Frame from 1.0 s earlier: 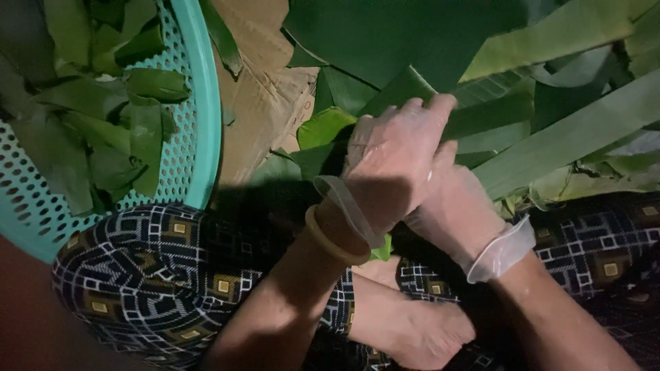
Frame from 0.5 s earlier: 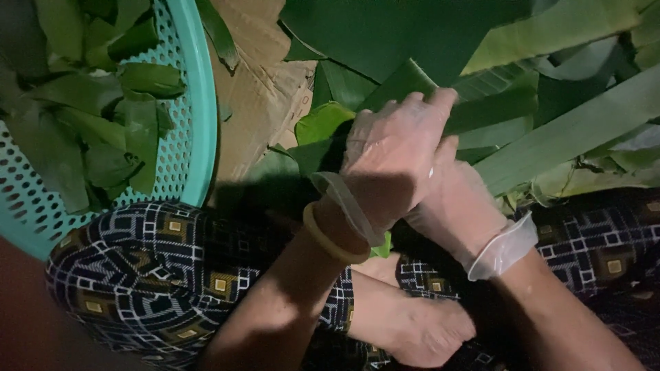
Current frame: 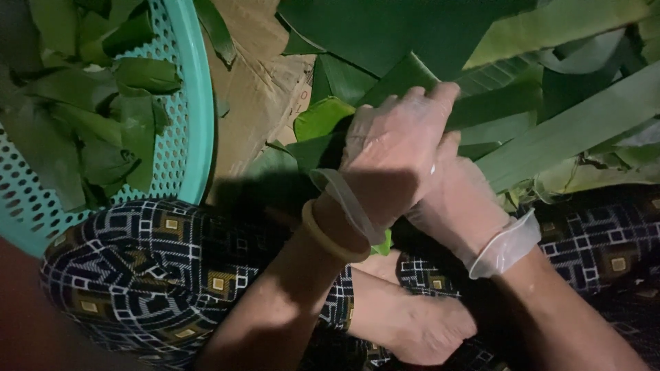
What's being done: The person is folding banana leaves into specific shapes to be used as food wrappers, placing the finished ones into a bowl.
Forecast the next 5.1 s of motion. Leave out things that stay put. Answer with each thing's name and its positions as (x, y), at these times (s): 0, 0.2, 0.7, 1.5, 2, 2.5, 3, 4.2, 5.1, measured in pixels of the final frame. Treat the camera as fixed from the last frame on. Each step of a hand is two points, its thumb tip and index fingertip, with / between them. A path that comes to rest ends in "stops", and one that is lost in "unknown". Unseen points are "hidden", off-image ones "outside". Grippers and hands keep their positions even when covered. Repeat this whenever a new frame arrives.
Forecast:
dark green folded banana leaf: (442, 113) (443, 112) (443, 111) (443, 112) (444, 112) (446, 110) (434, 116) (384, 101) (336, 89)
long pale green banana leaf strip: (572, 129) (572, 129) (572, 129) (572, 129) (572, 129) (572, 129) (572, 129) (572, 129) (614, 158)
left hand: (449, 135)/(450, 93) (451, 134)/(452, 91) (451, 132)/(451, 94) (449, 134)/(445, 91) (450, 133)/(444, 92) (450, 130)/(445, 91) (436, 121)/(439, 82) (405, 81)/(357, 53) (325, 84)/(323, 65)
right hand: (403, 183)/(415, 160) (398, 189)/(416, 155) (402, 179)/(424, 154) (402, 185)/(411, 159) (404, 184)/(416, 160) (405, 181)/(423, 150) (405, 184)/(410, 174) (378, 185)/(376, 142) (624, 152)/(611, 128)

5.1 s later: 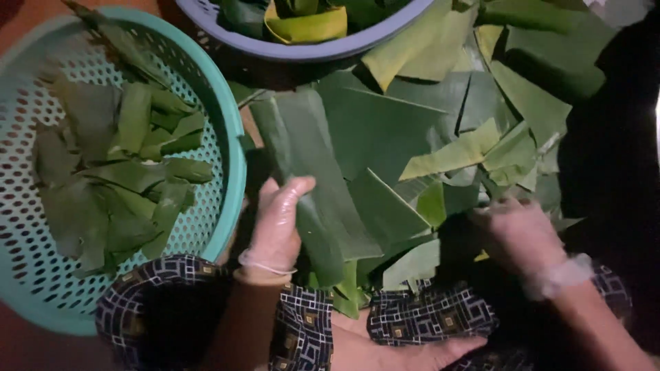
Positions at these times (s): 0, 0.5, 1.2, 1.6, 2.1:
dark green folded banana leaf: (312, 189) (337, 193) (356, 223) (357, 214) (340, 205)
long pale green banana leaf strip: (483, 235) (488, 220) (367, 181) (385, 168) (365, 173)
left hand: (307, 185)/(305, 175) (351, 188)/(329, 170) (371, 206)/(364, 192) (376, 202)/(363, 190) (348, 195)/(353, 183)
right hand: (490, 233)/(479, 218) (448, 226)/(436, 200) (354, 218)/(385, 193) (369, 204)/(382, 199) (372, 217)/(381, 209)

